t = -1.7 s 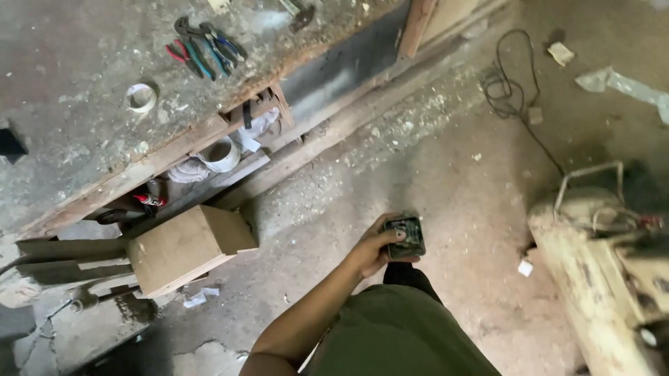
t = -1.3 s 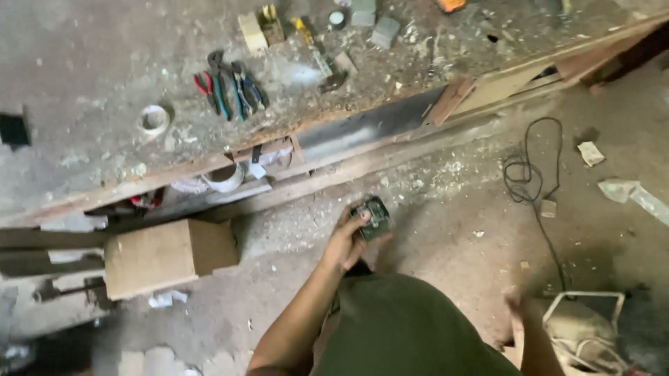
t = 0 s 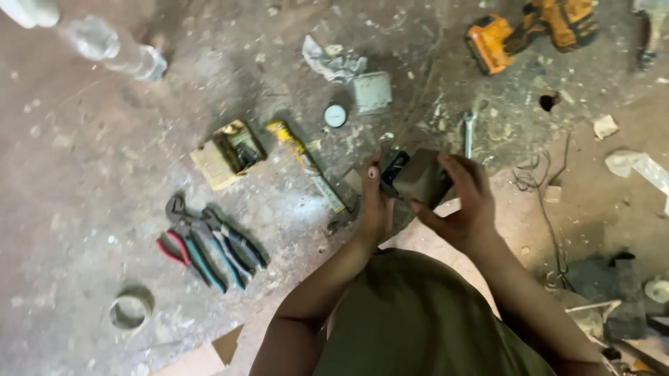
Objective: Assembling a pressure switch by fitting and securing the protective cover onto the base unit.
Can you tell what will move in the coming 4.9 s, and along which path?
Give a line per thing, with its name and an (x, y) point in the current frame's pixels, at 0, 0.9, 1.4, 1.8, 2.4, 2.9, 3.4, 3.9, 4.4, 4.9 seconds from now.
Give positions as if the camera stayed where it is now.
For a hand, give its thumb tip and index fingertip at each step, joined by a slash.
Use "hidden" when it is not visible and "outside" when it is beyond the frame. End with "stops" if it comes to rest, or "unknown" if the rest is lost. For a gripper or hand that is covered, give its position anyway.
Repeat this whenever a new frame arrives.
pressure switch base unit: (393, 173) (517, 262) outside outside outside outside outside outside outside outside
gray-green switch cover: (422, 178) (562, 313) outside outside outside outside outside outside outside outside
black switch contact block: (396, 169) (521, 264) hidden hidden hidden hidden outside outside outside outside
left hand: (372, 168)/(384, 152) (505, 242)/(512, 231) outside outside outside outside outside outside outside outside
right hand: (415, 203)/(442, 156) (540, 332)/(610, 309) outside outside outside outside outside outside outside outside

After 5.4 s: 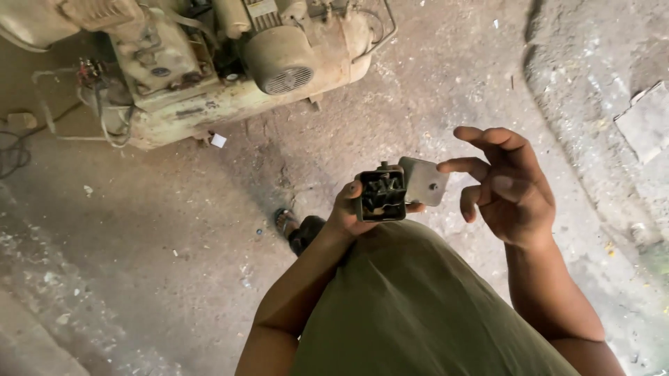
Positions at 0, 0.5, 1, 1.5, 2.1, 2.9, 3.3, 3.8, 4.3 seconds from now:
pressure switch base unit: (380, 195) (418, 200) (420, 197) (421, 192) (413, 188) (414, 200) (402, 214) (405, 214) (421, 215)
gray-green switch cover: (423, 182) (460, 187) (453, 169) (460, 170) (449, 191) (445, 171) (440, 180) (441, 178) (462, 177)
black switch contact block: (384, 189) (421, 196) (455, 189) (448, 193) (427, 174) (427, 198) (414, 221) (415, 217) (425, 234)
left hand: (361, 182)/(402, 171) (398, 187)/(435, 175) (402, 183)/(440, 165) (402, 169)/(437, 164) (388, 155)/(432, 157) (391, 179)/(428, 171) (380, 201)/(420, 177) (387, 210)/(422, 181) (410, 240)/(442, 192)
right hand: (495, 182)/(485, 139) (493, 216)/(484, 183) (464, 204)/(475, 196) (455, 206)/(460, 203) (440, 178)/(446, 173) (450, 217)/(450, 205) (434, 236)/(432, 236) (436, 226)/(432, 225) (437, 245)/(442, 237)

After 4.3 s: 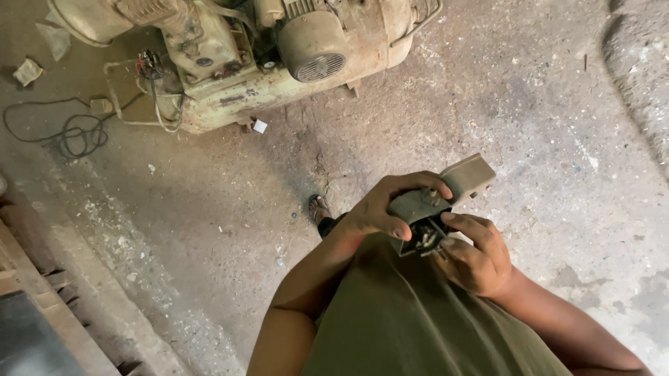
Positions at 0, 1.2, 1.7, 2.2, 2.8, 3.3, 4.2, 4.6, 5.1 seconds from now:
pressure switch base unit: (420, 216) (430, 224) (416, 214) (422, 230) (411, 209) (420, 210) (402, 198) (391, 197) (404, 194)
gray-green switch cover: (467, 178) (484, 192) (465, 173) (477, 191) (461, 200) (462, 213) (464, 171) (419, 199) (471, 171)
black switch contact block: (426, 236) (436, 246) (442, 260) (429, 249) (415, 202) (427, 205) (407, 190) stops
left hand: (403, 242)/(448, 192) (416, 252)/(456, 207) (398, 226)/(440, 187) (404, 253)/(449, 204) (390, 184)/(437, 185) (410, 180)/(442, 183) (382, 170)/(427, 174) (390, 166)/(425, 170) (384, 171)/(422, 170)
right hand: (438, 248)/(444, 240) (452, 252)/(452, 253) (461, 271)/(470, 272) (445, 257)/(448, 250) (454, 218)/(480, 184) (428, 219)/(439, 200) (457, 198)/(472, 148) (409, 226)/(425, 169) (466, 205)/(488, 136)

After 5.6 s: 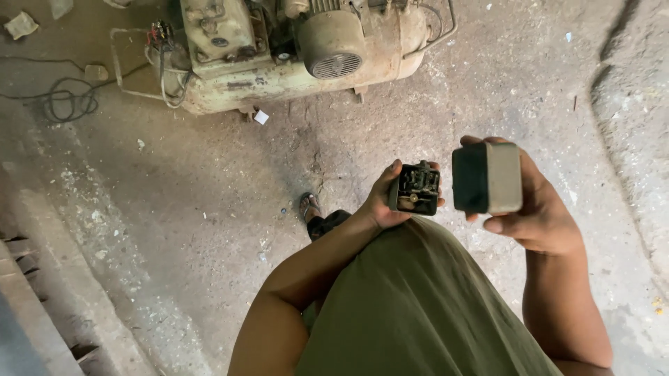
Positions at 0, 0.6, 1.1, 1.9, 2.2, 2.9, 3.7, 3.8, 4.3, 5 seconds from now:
pressure switch base unit: (415, 189) (394, 193) (392, 197) (399, 191) (400, 189) (402, 187) (400, 190) (400, 192) (398, 196) (402, 192)
gray-green switch cover: (487, 179) (426, 188) (424, 190) (431, 182) (433, 180) (437, 176) (432, 181) (433, 182) (432, 186) (438, 181)
left hand: (399, 161)/(437, 167) (397, 161)/(426, 166) (399, 160)/(418, 167) (403, 155)/(434, 157) (406, 157)/(431, 158) (405, 152)/(436, 156) (404, 158)/(430, 162) (403, 160)/(431, 163) (405, 169)/(429, 170) (405, 159)/(436, 161)
right hand: (490, 227)/(484, 145) (431, 221)/(438, 154) (425, 221)/(435, 156) (432, 213)/(445, 149) (432, 212)/(447, 147) (438, 206)/(452, 144) (432, 214)/(446, 152) (434, 215)/(449, 152) (433, 217)/(447, 155) (439, 216)/(453, 153)

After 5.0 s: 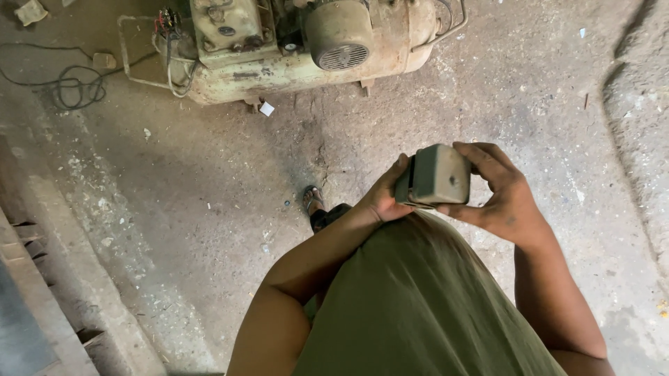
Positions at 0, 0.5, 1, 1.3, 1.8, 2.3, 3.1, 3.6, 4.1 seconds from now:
pressure switch base unit: (405, 186) (429, 179) (441, 178) (427, 190) (409, 191) (407, 189) (401, 210) (404, 206) (406, 204)
gray-green switch cover: (441, 174) (505, 137) (514, 148) (472, 169) (449, 183) (440, 183) (429, 215) (433, 209) (436, 208)
black switch contact block: hidden (439, 170) (453, 168) hidden hidden hidden hidden hidden hidden
left hand: (408, 153)/(440, 155) (409, 145)/(453, 153) (424, 144)/(468, 148) (428, 154)/(473, 152) (416, 169)/(453, 153) (418, 173)/(439, 153) (412, 200)/(427, 173) (422, 192)/(428, 165) (420, 194)/(422, 171)
right hand: (441, 211)/(457, 147) (562, 136)/(491, 119) (543, 182)/(519, 111) (477, 213)/(491, 137) (451, 228)/(466, 152) (457, 200)/(457, 190) (438, 232)/(439, 223) (444, 224)/(450, 220) (453, 224)/(458, 228)

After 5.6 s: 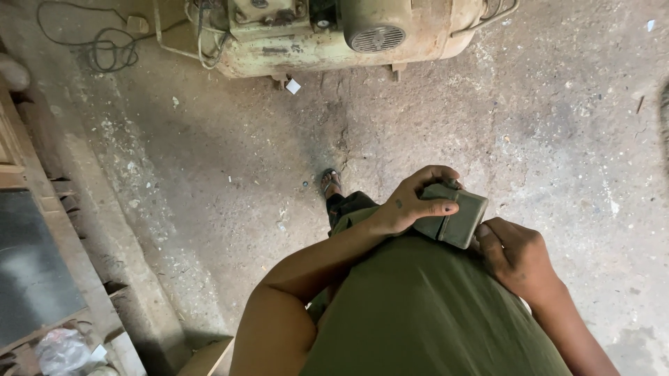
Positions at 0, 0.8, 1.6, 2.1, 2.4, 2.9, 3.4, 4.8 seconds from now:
pressure switch base unit: (432, 212) (427, 214) stops
left hand: (453, 206)/(458, 180) (448, 206)/(452, 181) (447, 207)/(453, 181) (446, 209)/(452, 182) (446, 210)/(452, 183) (443, 212)/(449, 187) (441, 214)/(448, 189) (447, 214)/(453, 189)
right hand: (484, 233)/(484, 240) (478, 234)/(479, 242) (479, 235)/(478, 240) (477, 238)/(473, 238) (481, 239)/(482, 240) (475, 241)/(477, 242) (473, 243)/(477, 252) (475, 242)/(477, 245)

